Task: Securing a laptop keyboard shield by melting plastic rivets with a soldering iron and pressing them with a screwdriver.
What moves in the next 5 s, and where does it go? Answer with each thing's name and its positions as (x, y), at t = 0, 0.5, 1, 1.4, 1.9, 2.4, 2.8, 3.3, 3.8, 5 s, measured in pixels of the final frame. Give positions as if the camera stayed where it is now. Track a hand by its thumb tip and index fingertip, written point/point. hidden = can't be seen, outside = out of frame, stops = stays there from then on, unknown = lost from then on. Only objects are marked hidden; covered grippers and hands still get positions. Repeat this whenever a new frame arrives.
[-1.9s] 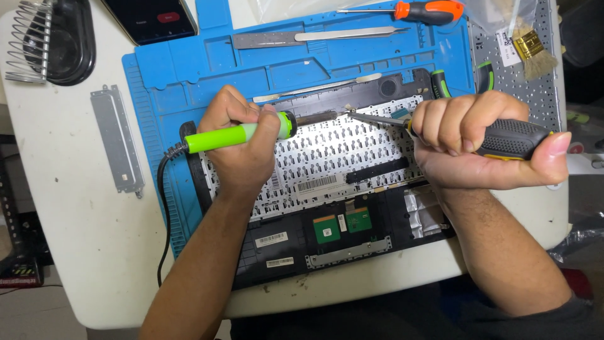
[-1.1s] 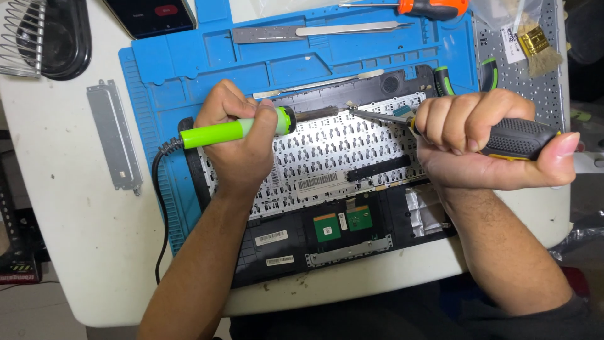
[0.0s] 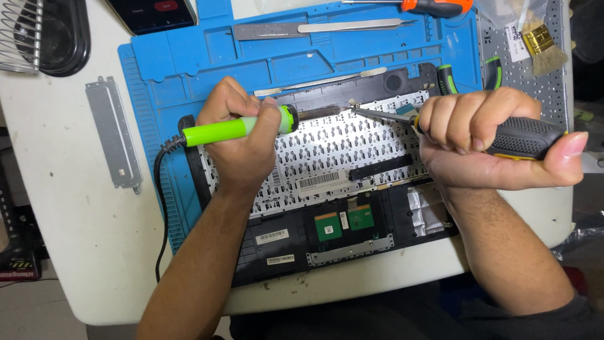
green soldering iron: (270, 121) (276, 125) (271, 121) (270, 120) (269, 121) (269, 121) (268, 120) (269, 118) (264, 119) (243, 121)
left hand: (269, 102)/(254, 121) (276, 107)/(261, 129) (268, 102)/(252, 124) (266, 101)/(252, 120) (265, 102)/(251, 122) (265, 101)/(251, 123) (263, 101)/(249, 122) (266, 98)/(252, 117) (259, 100)/(244, 121) (237, 100)/(220, 126)

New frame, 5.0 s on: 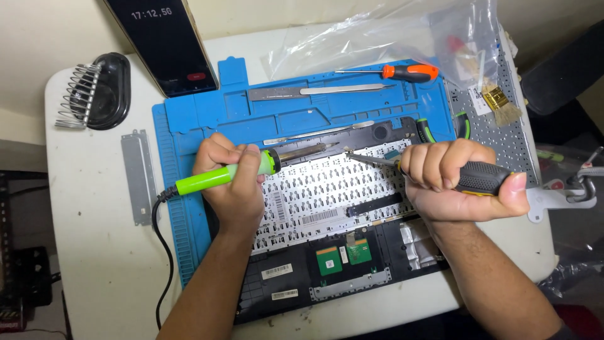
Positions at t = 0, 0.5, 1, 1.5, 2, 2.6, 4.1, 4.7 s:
green soldering iron: (256, 164) (253, 165) (220, 158) (201, 219) (185, 223) (187, 216) (225, 220) (226, 219)
black and yellow screwdriver: (434, 170) (446, 179) (535, 210) (483, 317) (424, 211) (423, 205) (415, 218) (414, 217)
black plastic strip: (374, 205) (374, 205) (374, 205) (374, 205) (367, 205) (360, 202) (355, 210) (354, 210)
left hand: (251, 147)/(236, 169) (248, 145)/(234, 167) (216, 142)/(196, 153) (207, 231)/(171, 217) (180, 210)/(161, 218) (181, 200)/(164, 213) (224, 202)/(202, 219) (224, 202)/(203, 219)
right hand: (519, 177)/(451, 184) (548, 198)/(468, 194) outside/(582, 230) outside/(428, 337) (394, 236)/(371, 200) (407, 214)/(364, 199) (360, 217)/(359, 206) (359, 219)/(360, 206)

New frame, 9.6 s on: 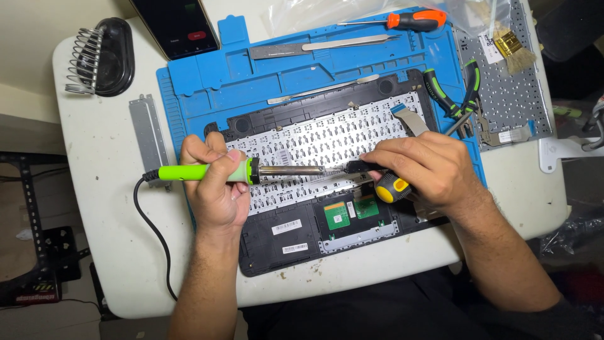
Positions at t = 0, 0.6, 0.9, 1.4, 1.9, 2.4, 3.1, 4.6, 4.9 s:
green soldering iron: (236, 171) (234, 170) (236, 172) (236, 172) (235, 172) (224, 171) (200, 165) stops
black and yellow screwdriver: (424, 159) (423, 159) (422, 159) (422, 159) (423, 158) (434, 152) (451, 146) (464, 104) (455, 106)
black plastic strip: (365, 165) (365, 166) (364, 166) (363, 166) (365, 166) (366, 157) (376, 156) (363, 210) (363, 210)
left hand: (234, 154)/(212, 169) (230, 154)/(208, 170) (234, 154)/(211, 170) (234, 154)/(212, 170) (232, 154)/(210, 170) (220, 151)/(202, 162) (191, 155)/(189, 162) (198, 151)/(183, 164) (200, 151)/(187, 163)
right hand: (367, 170)/(367, 158) (366, 171)/(366, 159) (367, 172)/(366, 158) (366, 170)/(366, 158) (368, 173)/(369, 158) (374, 171)/(377, 149) (414, 179)/(386, 149) (571, 70)/(498, 111) (552, 78)/(484, 113)

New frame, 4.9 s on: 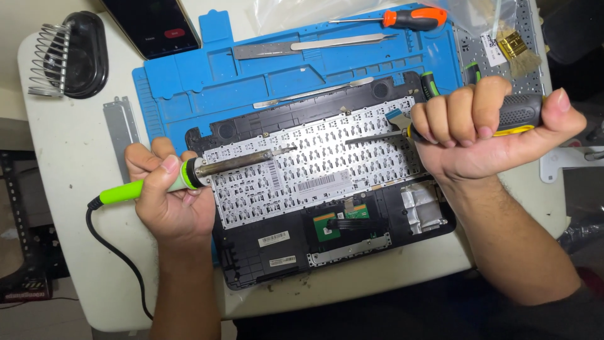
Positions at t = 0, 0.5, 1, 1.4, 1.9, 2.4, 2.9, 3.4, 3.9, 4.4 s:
green soldering iron: (176, 177) (182, 178) (203, 171) (227, 153) (197, 152) (200, 156) (199, 157) (203, 157) (234, 162) (240, 159)
black and yellow screwdriver: (451, 124) (444, 126) (438, 126) (440, 128) (422, 133) (407, 132) stops
left hand: (174, 165)/(160, 178) (178, 163)/(161, 179) (202, 151)/(174, 169) (229, 133)/(203, 153) (190, 129)/(162, 153) (192, 137)/(163, 157) (191, 136)/(162, 155) (198, 137)/(167, 157) (236, 140)/(215, 162) (242, 138)/(222, 159)
right hand: (561, 101)/(482, 131) (555, 108)/(472, 137) (535, 104)/(458, 139) (531, 102)/(452, 141) (531, 117)/(448, 143) (500, 114)/(432, 142) (500, 116)/(434, 140) (493, 130)/(430, 149) (492, 120)/(428, 150) (496, 119)/(430, 147)

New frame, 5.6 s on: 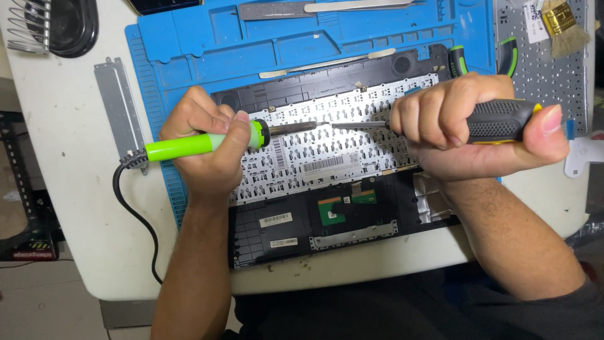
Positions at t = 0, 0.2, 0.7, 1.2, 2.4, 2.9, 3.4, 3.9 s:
green soldering iron: (242, 136) (245, 137) (245, 139) (245, 137) (245, 136) (220, 135) (212, 136) (209, 136)
left hand: (242, 112)/(222, 137) (246, 113)/(226, 138) (247, 115)/(227, 140) (246, 114)/(226, 137) (246, 113)/(225, 137) (214, 111)/(188, 137) (206, 113)/(181, 140) (201, 115)/(174, 142)

